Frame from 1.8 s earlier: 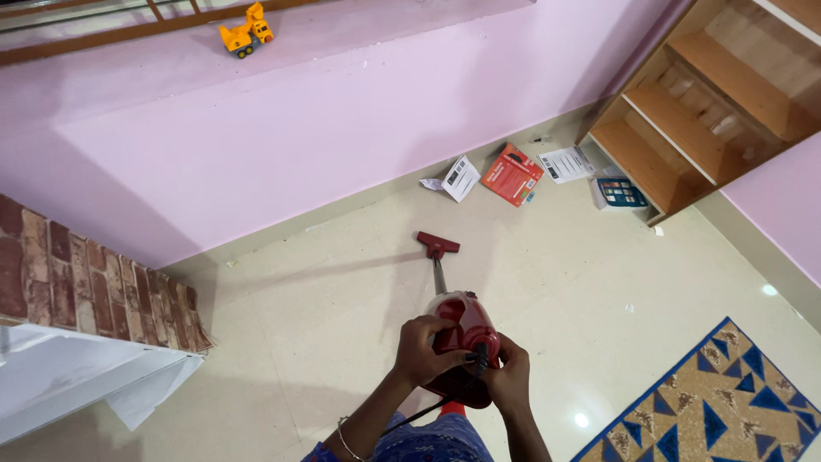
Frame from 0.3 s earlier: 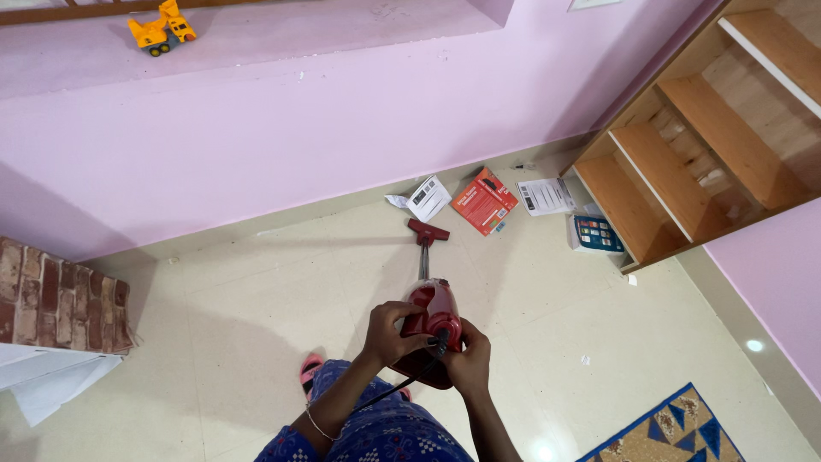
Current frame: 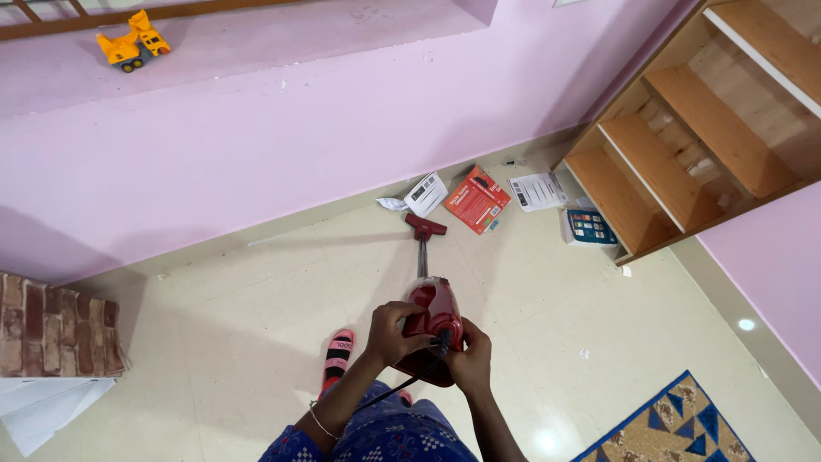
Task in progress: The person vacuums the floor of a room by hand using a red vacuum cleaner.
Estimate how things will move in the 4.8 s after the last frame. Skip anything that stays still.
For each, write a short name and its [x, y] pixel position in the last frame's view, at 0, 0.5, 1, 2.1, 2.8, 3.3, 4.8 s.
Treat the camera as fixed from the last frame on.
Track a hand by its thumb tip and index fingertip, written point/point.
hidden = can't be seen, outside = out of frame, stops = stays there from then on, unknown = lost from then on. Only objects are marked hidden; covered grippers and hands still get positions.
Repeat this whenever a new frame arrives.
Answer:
red stick vacuum cleaner: [434, 313] [444, 275] [448, 235] [444, 262] [476, 338] [501, 360] [540, 240]
folded white leaflet with black label: [425, 195] [439, 179] [448, 158] [446, 162] stops
left hand: [436, 344]/[422, 310] [448, 304]/[435, 274] [451, 263]/[440, 238] [447, 296]/[437, 268] [474, 371]/[466, 334] [505, 396]/[496, 354] [531, 274]/[530, 249]
right hand: [434, 340]/[440, 322] [447, 301]/[452, 284] [449, 261]/[458, 247] [446, 291]/[454, 276] [471, 369]/[483, 351] [495, 389]/[504, 375] [535, 271]/[545, 260]

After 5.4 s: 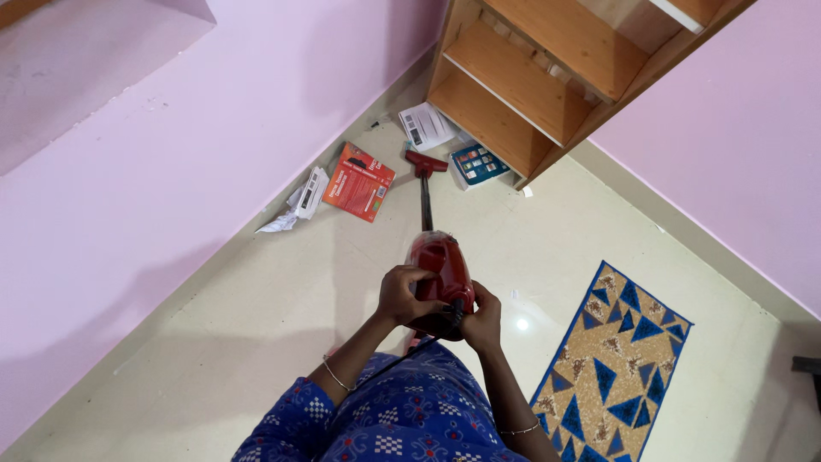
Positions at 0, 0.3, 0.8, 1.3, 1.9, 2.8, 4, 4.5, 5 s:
red stick vacuum cleaner: [437, 266] [437, 259] [442, 244] [436, 234] [441, 215] [450, 205] [443, 244] [422, 238] [410, 230]
white printed paper sheet: [426, 126] [422, 124] [433, 116] [424, 116] [430, 104] [431, 107] stops
left hand: [445, 307]/[433, 276] [443, 297]/[429, 265] [446, 287]/[435, 256] [437, 277]/[427, 248] [442, 257]/[432, 229] [460, 243]/[440, 217] [456, 291]/[437, 261] [438, 277]/[416, 253] [421, 269]/[398, 242]
right hand: [447, 303]/[452, 285] [445, 293]/[451, 276] [453, 280]/[455, 262] [446, 268]/[449, 252] [452, 250]/[453, 234] [455, 244]/[464, 221] [449, 286]/[458, 262] [433, 275]/[440, 246] [421, 271]/[428, 241]

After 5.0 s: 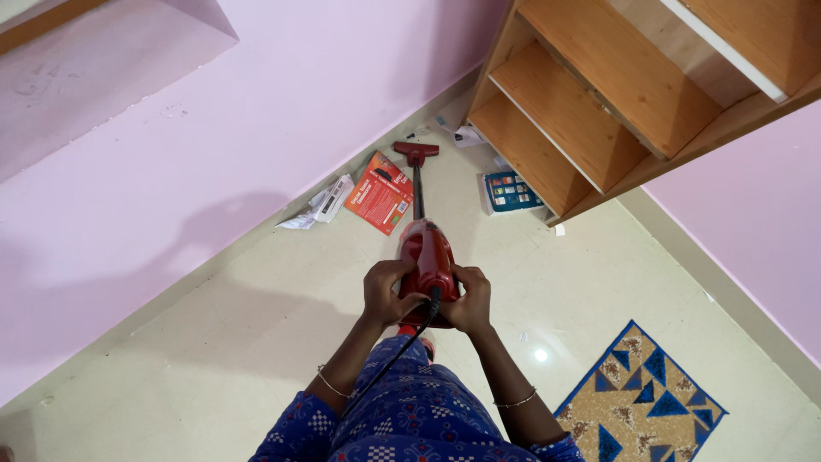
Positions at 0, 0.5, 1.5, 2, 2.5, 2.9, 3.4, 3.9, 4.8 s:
red stick vacuum cleaner: [426, 254] [433, 253] [441, 255] [430, 245] [434, 231] [435, 234] [439, 264] [442, 291] [393, 402]
left hand: [431, 297]/[413, 265] [441, 298]/[422, 267] [449, 293]/[432, 264] [436, 283]/[419, 255] [439, 272]/[425, 244] [442, 275]/[427, 248] [442, 308]/[429, 281] [442, 325]/[430, 295] [383, 439]/[381, 398]
right hand: [432, 296]/[443, 266] [437, 295]/[450, 262] [451, 290]/[458, 265] [438, 281]/[445, 262] [437, 276]/[450, 252] [444, 276]/[454, 251] [446, 305]/[451, 282] [446, 324]/[453, 304] [387, 437]/[402, 418]

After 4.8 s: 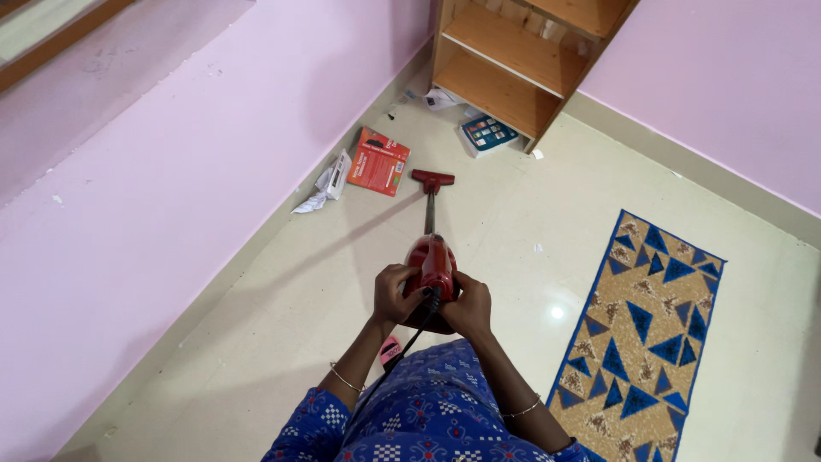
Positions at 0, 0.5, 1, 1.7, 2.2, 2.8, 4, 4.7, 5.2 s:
red stick vacuum cleaner: [431, 266] [494, 346] [590, 439] [603, 418] [591, 388] [621, 340] [682, 242] [744, 221] [794, 209]
left hand: [431, 292]/[420, 270] [499, 383]/[485, 348] outside/[577, 440] [604, 449]/[585, 412] [589, 413]/[575, 384] [615, 361]/[598, 337] [686, 261]/[669, 249] [747, 232]/[721, 225] [802, 213]/[770, 214]
right hand: [434, 293]/[442, 278] [498, 379]/[507, 356] outside/[598, 458] outside/[617, 423] [575, 422]/[618, 392] [606, 371]/[641, 343] [664, 273]/[698, 248] [733, 244]/[763, 220] [788, 224]/outside

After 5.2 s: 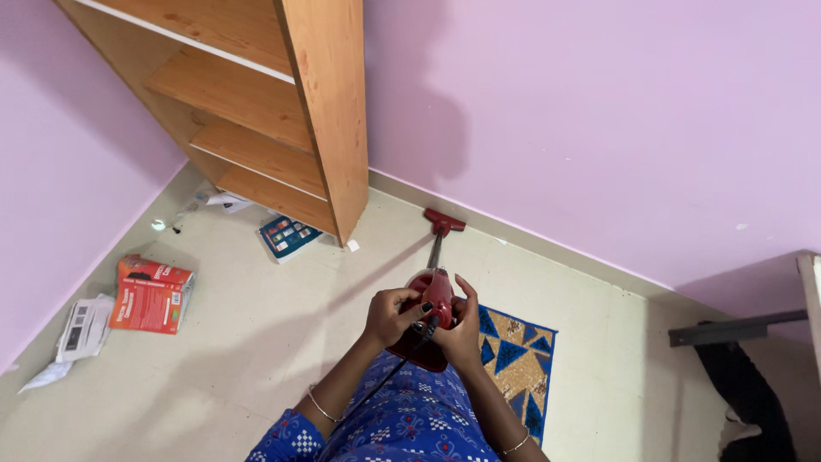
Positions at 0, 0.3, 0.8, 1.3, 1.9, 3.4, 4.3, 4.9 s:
red stick vacuum cleaner: [430, 300] [421, 292] [383, 338] [343, 442] outside outside outside outside
left hand: [429, 308]/[422, 304] [407, 298]/[408, 293] [368, 344]/[377, 337] [347, 455]/[349, 448] outside outside outside outside
right hand: [420, 322]/[456, 278] [404, 317]/[446, 269] [367, 372]/[393, 313] outside/[367, 395] outside outside outside outside

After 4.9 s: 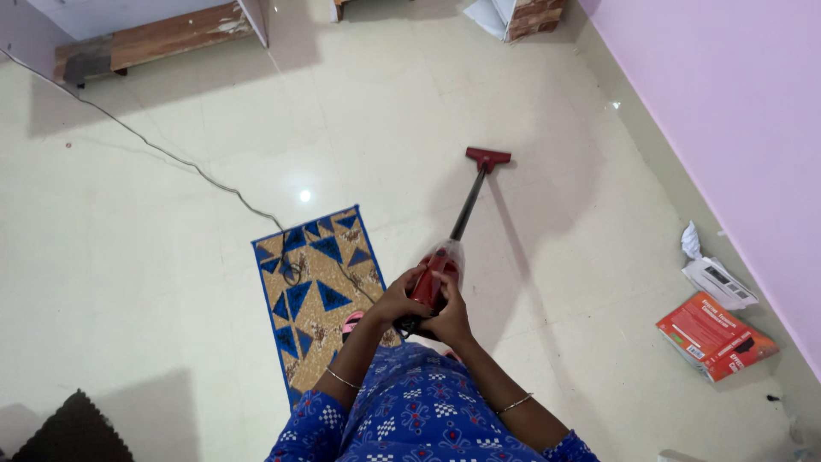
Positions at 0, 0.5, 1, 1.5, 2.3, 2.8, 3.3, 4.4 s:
red stick vacuum cleaner: [436, 273] [439, 284] [459, 283] [450, 282] [470, 263] [493, 218] [497, 193] [524, 152]
left hand: [430, 311]/[426, 266] [437, 333]/[430, 274] [462, 343]/[453, 281] [464, 286]/[449, 306] [492, 278]/[474, 280] [513, 220]/[499, 223] [513, 198]/[497, 203] [541, 155]/[525, 161]
right hand: [410, 321]/[432, 272] [451, 312]/[455, 283] [456, 289]/[456, 293] [446, 300]/[445, 305] [465, 279]/[462, 280] [494, 225]/[490, 232] [503, 203]/[497, 212] [528, 162]/[522, 171]

